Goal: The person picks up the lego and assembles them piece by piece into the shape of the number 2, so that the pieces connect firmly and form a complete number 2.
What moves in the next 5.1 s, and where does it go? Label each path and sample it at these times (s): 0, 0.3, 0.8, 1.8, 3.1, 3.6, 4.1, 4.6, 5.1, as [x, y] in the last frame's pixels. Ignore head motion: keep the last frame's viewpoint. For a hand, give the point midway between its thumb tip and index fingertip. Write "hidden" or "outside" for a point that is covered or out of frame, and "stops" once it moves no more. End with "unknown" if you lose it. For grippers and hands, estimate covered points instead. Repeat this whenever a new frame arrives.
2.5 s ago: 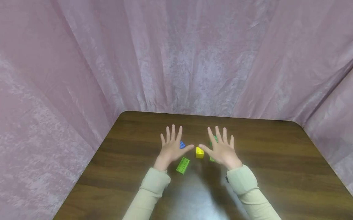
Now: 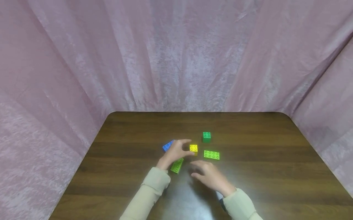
yellow square lego brick: [194, 149] [194, 149] [194, 149] [194, 149] [185, 141] [179, 141] [178, 140] stops
left hand: [192, 147] [193, 146] [193, 146] [192, 148] [183, 140] [178, 139] [176, 138] [175, 138] [174, 136]
right hand: [189, 168] [187, 169] [183, 166] [183, 167] [182, 165] [180, 163] [179, 161] [179, 161] [181, 163]

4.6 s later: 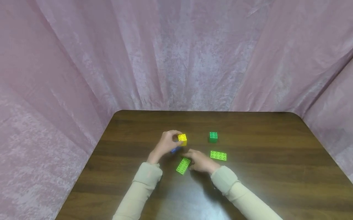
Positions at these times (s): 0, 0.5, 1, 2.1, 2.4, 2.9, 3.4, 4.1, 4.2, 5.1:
yellow square lego brick: [183, 139] [182, 139] [182, 138] [179, 149] [187, 159] [189, 165] [191, 167] [194, 171] [195, 172] [198, 175]
lime green long lego brick: [183, 166] [184, 167] [186, 165] [204, 174] [203, 177] [203, 179] [203, 180] stops
left hand: [181, 138] [180, 136] [180, 137] [178, 148] [185, 158] [188, 165] [190, 168] [195, 171] [195, 172] [198, 176]
right hand: [185, 162] [187, 164] [189, 164] [207, 174] [207, 176] [206, 179] [207, 182] stops

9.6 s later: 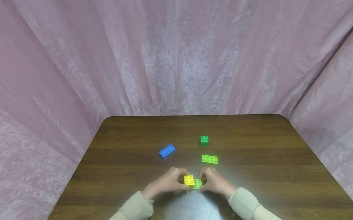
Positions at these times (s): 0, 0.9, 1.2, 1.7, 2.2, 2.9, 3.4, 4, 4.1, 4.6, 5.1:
left hand: [189, 183] [178, 164] [171, 154] [164, 149] [162, 149] [164, 151] [164, 152] [164, 154] [165, 154] [165, 153] [166, 151]

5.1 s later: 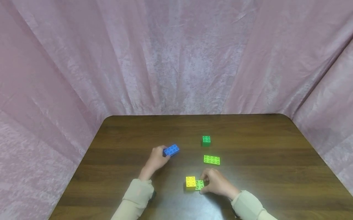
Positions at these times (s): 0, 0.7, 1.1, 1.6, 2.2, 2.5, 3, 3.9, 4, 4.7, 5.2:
blue long lego brick: [172, 150] [179, 149] [186, 155] [188, 156] [193, 173] [192, 174] [193, 178] [196, 179] stops
left hand: [167, 151] [174, 150] [181, 156] [182, 158] [186, 173] [186, 174] [187, 178] [190, 178] stops

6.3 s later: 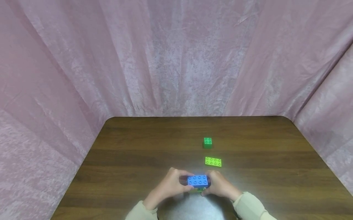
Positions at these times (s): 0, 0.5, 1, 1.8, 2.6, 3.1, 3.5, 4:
right hand: [201, 188] [201, 189] [201, 189] [201, 188] [205, 185] [215, 145] [211, 137] [209, 138]

